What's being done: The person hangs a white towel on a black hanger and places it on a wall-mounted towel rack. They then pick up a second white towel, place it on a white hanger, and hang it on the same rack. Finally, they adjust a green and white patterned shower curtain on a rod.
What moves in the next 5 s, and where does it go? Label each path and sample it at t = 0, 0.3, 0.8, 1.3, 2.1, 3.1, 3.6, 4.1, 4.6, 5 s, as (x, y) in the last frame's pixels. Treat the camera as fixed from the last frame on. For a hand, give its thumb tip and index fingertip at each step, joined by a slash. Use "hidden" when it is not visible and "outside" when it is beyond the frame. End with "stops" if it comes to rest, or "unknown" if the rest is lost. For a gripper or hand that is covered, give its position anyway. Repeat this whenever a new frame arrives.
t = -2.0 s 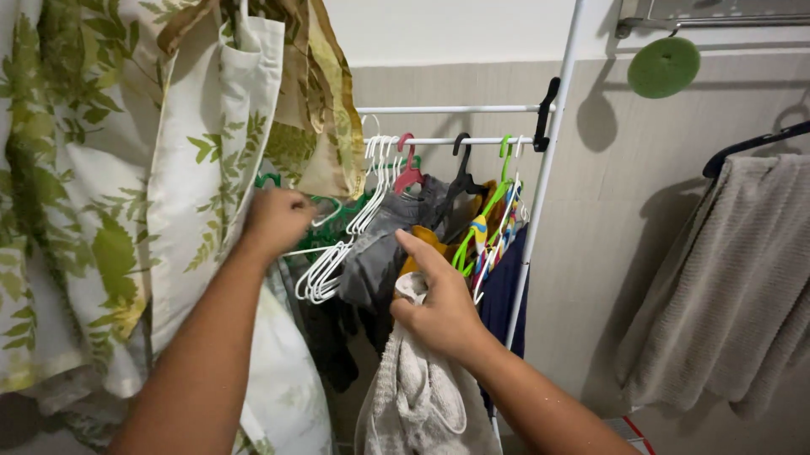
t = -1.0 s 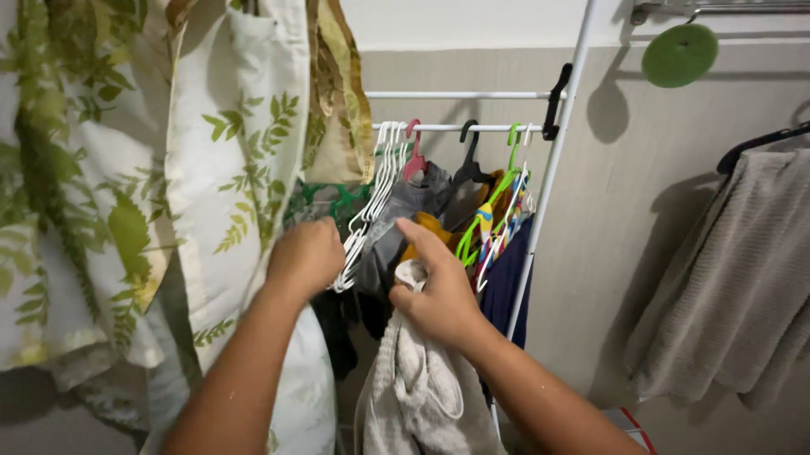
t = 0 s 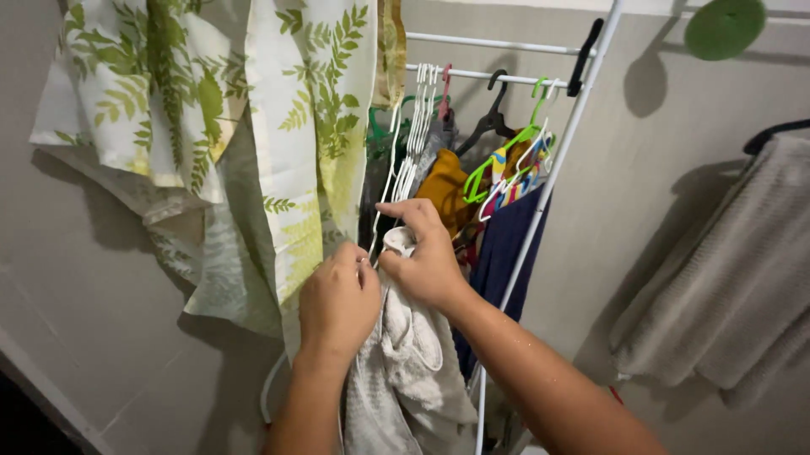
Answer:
white ribbed towel: (405, 360) (371, 422) outside outside outside outside outside outside outside outside
white wire hanger: (385, 196) (359, 214) (327, 283) (408, 310) (652, 357) (667, 317) (566, 295) (528, 292) (538, 292) (556, 289)
left hand: (364, 263)/(361, 259) (325, 309)/(318, 305) (243, 400)/(230, 387) (292, 386)/(290, 374) (540, 427)/(559, 376) (594, 435)/(600, 360) (548, 419)/(537, 340) (555, 420)/(518, 337) (575, 436)/(528, 339) (535, 424)/(531, 325)
right hand: (389, 254)/(382, 208) (349, 302)/(349, 233) (274, 389)/(257, 326) (312, 397)/(320, 337) (555, 430)/(571, 373) (605, 444)/(678, 355) outside (612, 435)/(625, 432) outside/(609, 421) outside

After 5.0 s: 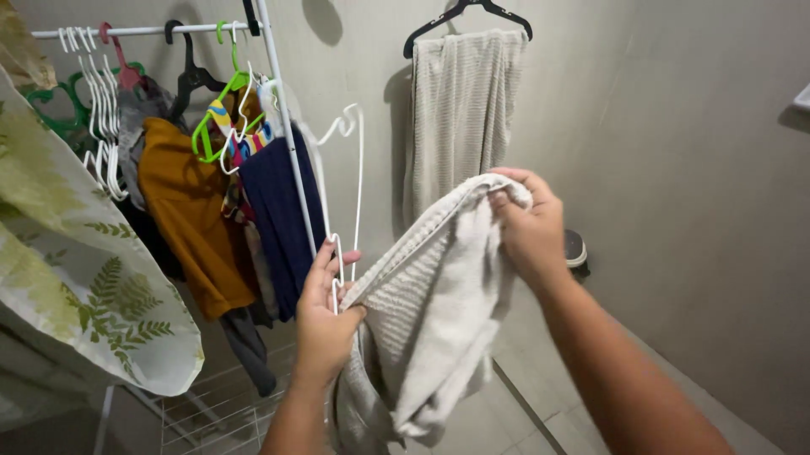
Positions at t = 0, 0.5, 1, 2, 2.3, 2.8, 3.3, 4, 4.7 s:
white ribbed towel: (430, 310) (436, 272) (425, 343) (452, 341) (443, 324) (448, 343) (462, 319) (483, 292) (459, 305)
white wire hanger: (335, 202) (362, 194) (358, 194) (401, 191) (364, 193) (377, 188) (324, 172) (396, 173) (397, 140)
left hand: (366, 309)/(331, 239) (373, 277)/(344, 220) (406, 245)/(378, 207) (440, 273)/(422, 275) (389, 263)/(381, 266) (407, 243)/(404, 248) (366, 240)/(353, 247) (456, 271)/(427, 230) (422, 180)/(432, 174)
right hand: (494, 193)/(491, 176) (516, 154)/(522, 138) (411, 301)/(419, 291) (450, 245)/(450, 256) (532, 226)/(525, 227) (439, 297)/(434, 289) (496, 229)/(484, 249) (547, 171)/(517, 173) (472, 261)/(477, 236)

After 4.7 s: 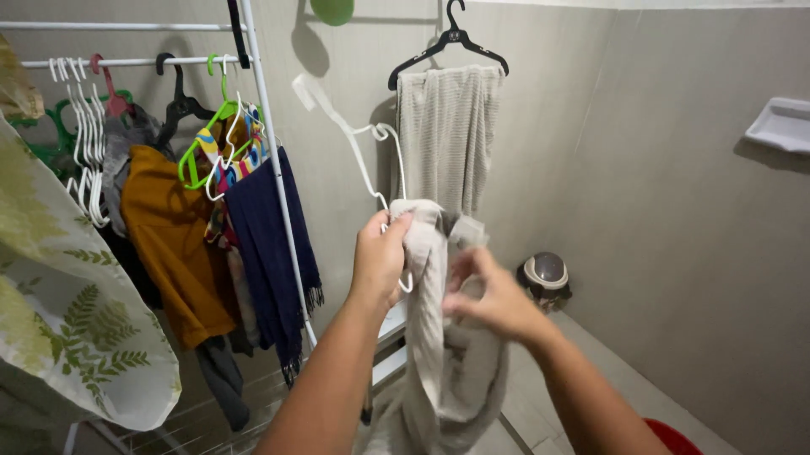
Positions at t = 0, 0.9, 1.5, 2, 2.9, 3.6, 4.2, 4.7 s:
white ribbed towel: (443, 335) (461, 253) (466, 320) (489, 309) (455, 324) (435, 292) (412, 279) (376, 286)
white wire hanger: (382, 177) (326, 41) (431, 168) (448, 208) (471, 293) (454, 293) (475, 281) (457, 305)
left hand: (406, 214)/(415, 209) (417, 94)/(419, 75) (435, 239)/(442, 234) (416, 296)/(430, 269) (453, 321)/(437, 269) (389, 252)/(391, 228) (359, 250)/(384, 224) (328, 259)/(343, 244)
right hand: (454, 292)/(459, 267) (452, 319)/(448, 292) (471, 259)/(495, 205) (541, 224)/(541, 214) (460, 267)/(449, 262) (470, 286)/(466, 267) (493, 252)/(479, 240) (477, 285)/(464, 284)

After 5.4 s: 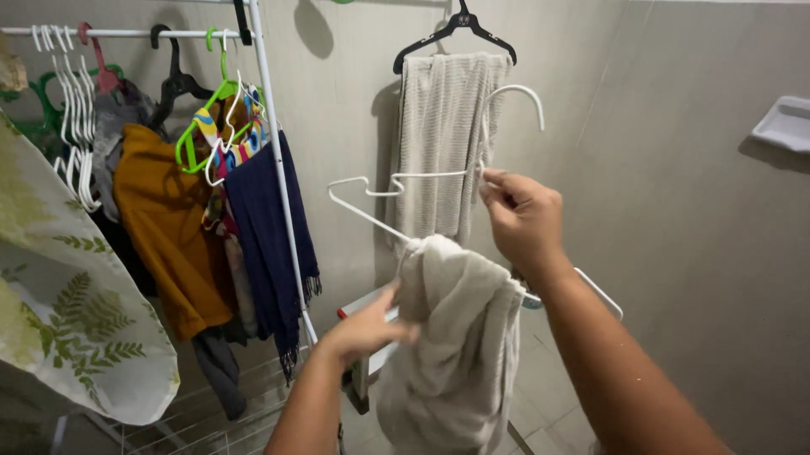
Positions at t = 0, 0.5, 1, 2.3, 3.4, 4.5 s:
white ribbed towel: (453, 341) (474, 350) (429, 334) (445, 352) (456, 374) (449, 359)
white wire hanger: (471, 221) (489, 242) (481, 277) (481, 263) (467, 267) (437, 233)
left hand: (407, 347)/(404, 288) (451, 259)/(437, 280) (373, 213)/(392, 200) (354, 252)/(370, 238) (406, 273)/(397, 285) (421, 220)/(410, 232)
right hand: (484, 186)/(486, 172) (500, 205)/(502, 199) (489, 250)/(491, 247) (491, 235)/(491, 229) (481, 244)/(481, 236) (477, 265)/(501, 240)

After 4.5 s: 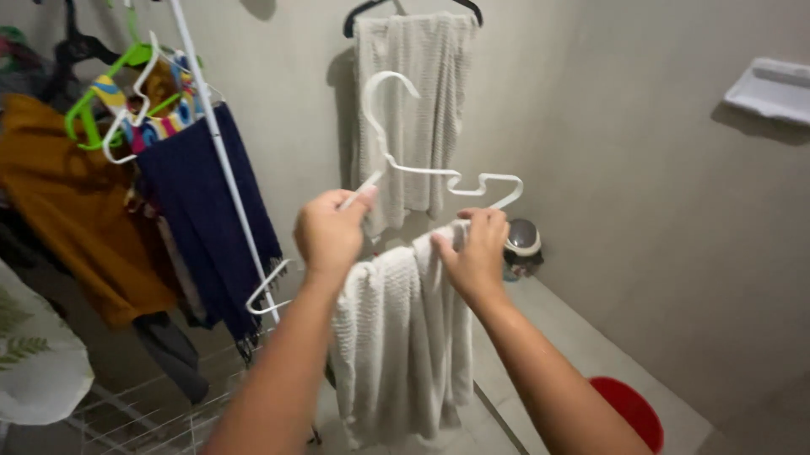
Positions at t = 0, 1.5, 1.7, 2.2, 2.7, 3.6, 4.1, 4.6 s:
white ribbed towel: (402, 335) (412, 332) (411, 338) (411, 338) (416, 338) (459, 336) (429, 308) (403, 262)
white wire hanger: (392, 206) (396, 194) (419, 218) (428, 184) (432, 230) (477, 195) (472, 186) (427, 158)
left hand: (371, 192)/(362, 205) (380, 171)/(366, 181) (416, 186)/(403, 196) (361, 223)/(325, 217) (343, 183)/(355, 182) (381, 213)/(370, 200) (486, 261)/(493, 250) (392, 153)/(382, 113)
right hand: (437, 239)/(461, 213) (498, 249)/(505, 219) (444, 198)/(459, 163) (462, 157)/(455, 155) (449, 206)/(443, 192) (503, 161)/(496, 149) (498, 156)/(491, 150) (448, 125)/(443, 121)

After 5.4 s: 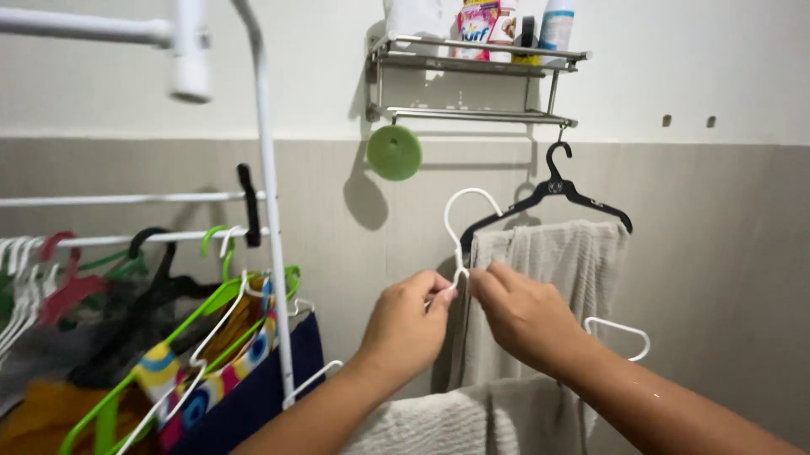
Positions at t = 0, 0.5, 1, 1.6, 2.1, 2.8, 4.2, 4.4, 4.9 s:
white ribbed towel: (462, 423) (422, 334) (412, 306) (389, 284) (385, 265) (376, 313) (360, 308) stops
white wire hanger: (462, 329) (408, 274) (392, 239) (374, 223) (360, 202) (349, 218) stops
left hand: (452, 289)/(447, 288) (407, 238)/(394, 248) (389, 202)/(371, 211) (368, 184)/(352, 187) (358, 166)/(345, 177) (350, 179)/(338, 179) (349, 171)/(342, 157) (348, 172)/(341, 165) (351, 172)/(344, 166)
right hand: (488, 292)/(476, 276) (434, 253)/(421, 236) (417, 209)/(403, 195) (386, 191)/(396, 153) (372, 150)/(390, 134) (385, 142)/(379, 131) (377, 142)/(382, 127) (372, 138)/(379, 120) (376, 144)/(373, 145)

